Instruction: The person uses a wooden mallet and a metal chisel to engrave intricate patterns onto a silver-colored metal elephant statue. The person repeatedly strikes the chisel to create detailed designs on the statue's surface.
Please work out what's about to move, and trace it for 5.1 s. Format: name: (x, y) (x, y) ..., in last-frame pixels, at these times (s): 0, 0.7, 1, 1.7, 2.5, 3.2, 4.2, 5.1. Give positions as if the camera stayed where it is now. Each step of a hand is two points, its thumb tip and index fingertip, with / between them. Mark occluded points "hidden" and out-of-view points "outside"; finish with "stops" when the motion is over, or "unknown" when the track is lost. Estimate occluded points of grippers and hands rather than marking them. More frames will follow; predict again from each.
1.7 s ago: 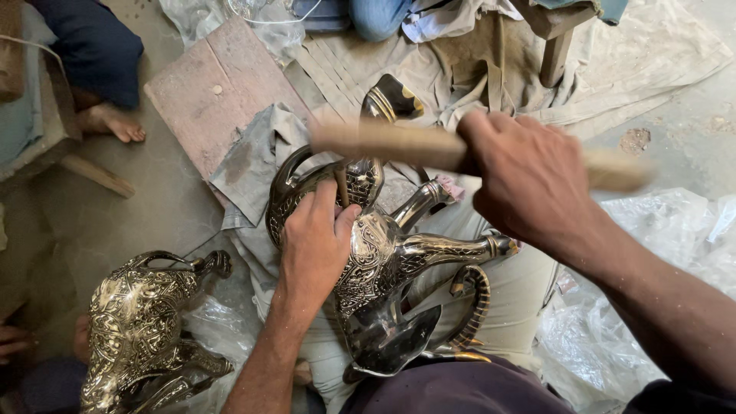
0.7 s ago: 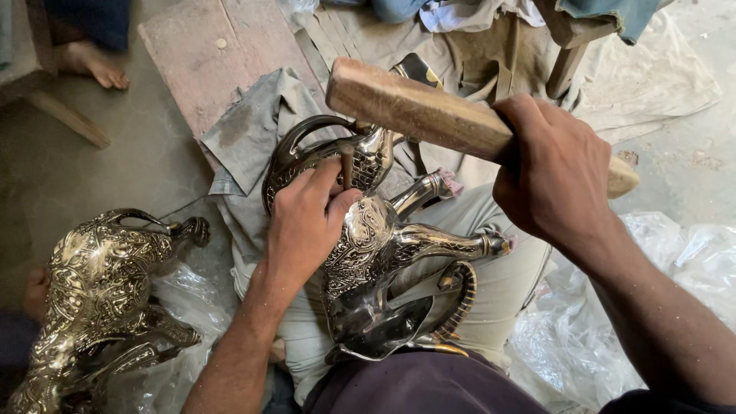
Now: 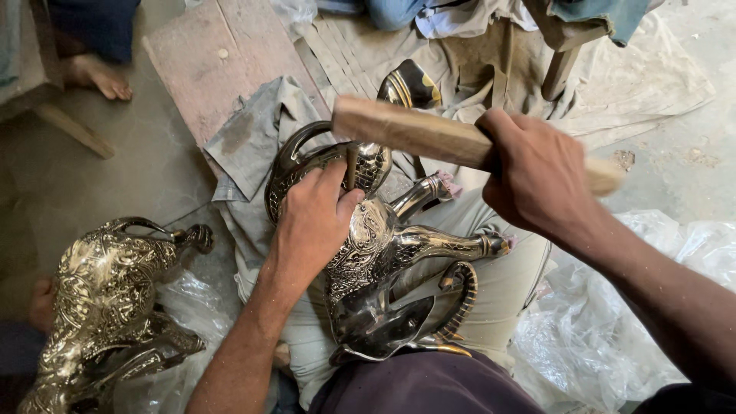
wooden mallet stick: (474, 146) (482, 156) (463, 132) (547, 222) (548, 212) (476, 227) (403, 255) (392, 239)
small metal chisel: (351, 175) (354, 175) (343, 170) (235, 310) (265, 338) (318, 280) (343, 277) (351, 264)
left hand: (361, 194)/(344, 172) (361, 195)/(346, 170) (357, 188)/(339, 170) (256, 307)/(242, 301) (285, 339)/(271, 336) (339, 287)/(324, 263) (362, 263)/(357, 246) (369, 262)/(358, 254)
right hand: (501, 165)/(493, 139) (498, 178)/(494, 148) (494, 158)/(487, 122) (512, 226)/(519, 230) (518, 218)/(527, 215) (461, 315)/(477, 278) (466, 296)/(466, 265) (463, 292)/(466, 267)

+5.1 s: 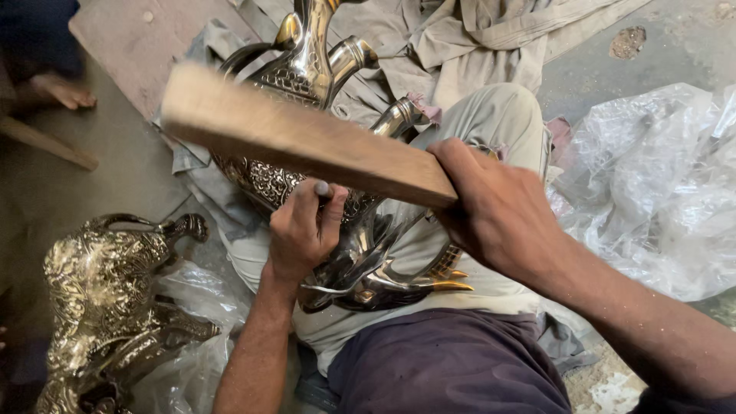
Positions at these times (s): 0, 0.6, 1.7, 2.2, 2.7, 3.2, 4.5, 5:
wooden mallet stick: (351, 155) (370, 177) (430, 179) (447, 158) (430, 156) (426, 171) (456, 156) (477, 148)
small metal chisel: (321, 198) (317, 208) (362, 195) (364, 189) (367, 188) (368, 189) (335, 183) (355, 180)
left hand: (341, 193)/(327, 186) (336, 196)/(322, 182) (365, 209)/(360, 182) (361, 210)/(361, 181) (358, 211)/(357, 185) (354, 211)/(361, 185) (346, 201)/(336, 171) (349, 202)/(348, 170)
right hand: (450, 198)/(444, 166) (457, 205)/(454, 176) (471, 213)/(483, 183) (458, 212)/(472, 184) (467, 230)/(477, 197) (465, 234)/(482, 200) (453, 230)/(480, 185) (480, 205)/(494, 172)

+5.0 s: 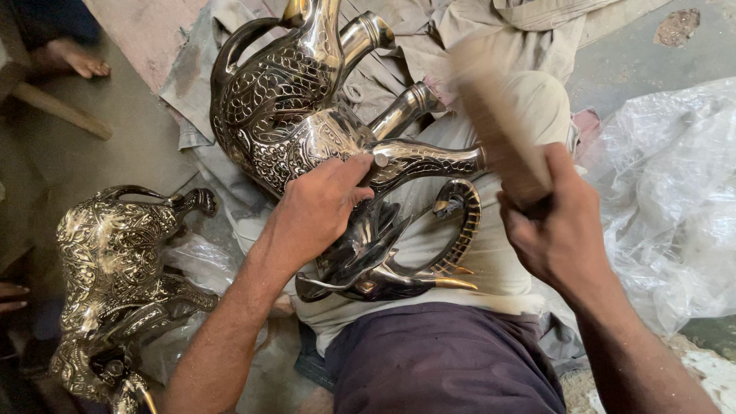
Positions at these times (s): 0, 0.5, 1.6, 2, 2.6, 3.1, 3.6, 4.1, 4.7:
wooden mallet stick: (508, 140) (482, 167) (559, 129) (524, 135) (522, 161) (511, 148) (455, 138) (551, 149) (456, 137)
small metal chisel: (375, 167) (376, 166) (375, 165) (374, 166) (371, 167) (329, 163) (345, 167) (338, 170) (369, 182)
left hand: (368, 190)/(369, 156) (363, 191)/(368, 163) (366, 190)/(366, 157) (365, 190)/(365, 157) (362, 188)/(364, 157) (350, 177)/(338, 159) (361, 181)/(344, 163) (360, 184)/(349, 169) (380, 190)/(375, 163)
right hand: (505, 201)/(525, 167) (514, 205)/(534, 174) (509, 201)/(529, 172) (508, 194)/(526, 158) (502, 205)/(521, 174) (521, 205)/(542, 166) (518, 167)/(508, 133) (515, 207)/(556, 191) (479, 211)/(504, 175)

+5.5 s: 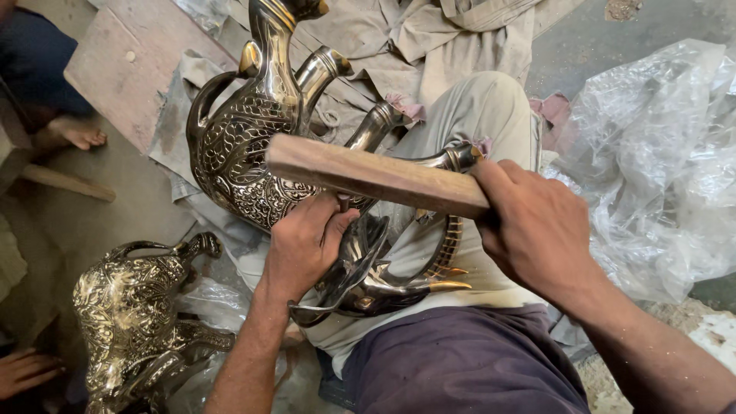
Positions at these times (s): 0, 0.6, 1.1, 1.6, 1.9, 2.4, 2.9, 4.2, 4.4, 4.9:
wooden mallet stick: (414, 184) (412, 140) (404, 180) (402, 181) (453, 137) (389, 147) (384, 155) (438, 119) (403, 140) (383, 151)
small metal chisel: (343, 204) (346, 204) (351, 205) (351, 204) (320, 197) (334, 196) (336, 197) (336, 187) (337, 189) (323, 213)
left hand: (354, 214)/(344, 192) (354, 219)/(344, 185) (354, 218)/(347, 197) (353, 219)/(343, 202) (335, 205)/(319, 185) (344, 206)/(331, 192) (345, 211)/(334, 190) (343, 206)/(335, 180) (346, 205)/(333, 184) (339, 220)/(320, 200)
right hand: (478, 216)/(479, 182) (462, 222)/(478, 191) (473, 228)/(475, 197) (464, 237)/(473, 205) (448, 232)/(489, 205) (456, 208)/(458, 164) (452, 202)/(451, 163) (458, 204)/(474, 171) (471, 208)/(468, 178) (457, 206)/(454, 166)

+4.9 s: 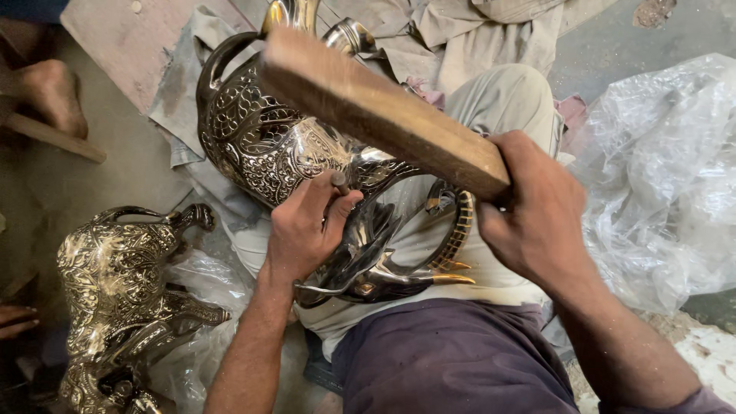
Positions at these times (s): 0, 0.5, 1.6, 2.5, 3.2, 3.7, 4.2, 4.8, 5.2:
wooden mallet stick: (414, 127) (380, 147) (426, 151) (421, 139) (411, 160) (448, 147) (404, 154) (407, 194) (407, 195)
small metal chisel: (342, 186) (343, 182) (370, 178) (366, 176) (363, 186) (327, 182) (339, 195) hidden hidden
left hand: (357, 196)/(340, 173) (356, 194)/(344, 186) (375, 191)/(366, 161) (371, 187)/(365, 162) (372, 195)/(366, 172) (347, 186)/(338, 166) (359, 195)/(345, 179) (329, 212)/(324, 200) (330, 215)/(329, 199)
right hand: (485, 191)/(488, 149) (473, 192)/(473, 154) (482, 200)/(483, 154) (482, 200)/(487, 166) (478, 209)/(482, 168) (493, 210)/(507, 173) (447, 215)/(473, 178) (466, 216)/(470, 186) (453, 220)/(463, 181)

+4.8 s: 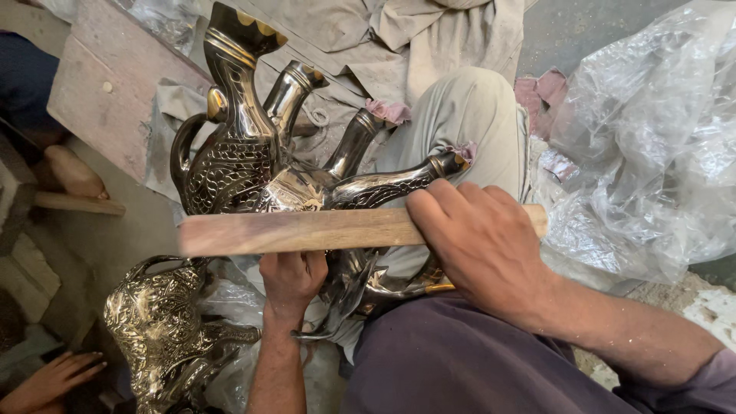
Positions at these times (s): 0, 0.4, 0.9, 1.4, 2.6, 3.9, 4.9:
wooden mallet stick: (362, 229) (362, 229) (323, 228) (321, 229) (360, 183) (361, 207) (359, 188)
small metal chisel: hidden hidden hidden hidden (270, 235) hidden (319, 220)
left hand: (312, 238)/(302, 230) (312, 241)/(306, 228) (316, 239)/(306, 229) (315, 239)/(307, 225) (301, 227)/(284, 214) (331, 227)/(331, 215) (337, 227)/(330, 214)
right hand: (426, 236)/(421, 210) (415, 242)/(413, 206) (414, 236)/(410, 204) (412, 224)/(410, 198) (437, 231)/(444, 194) (437, 229)/(434, 186) (437, 234)/(438, 194)

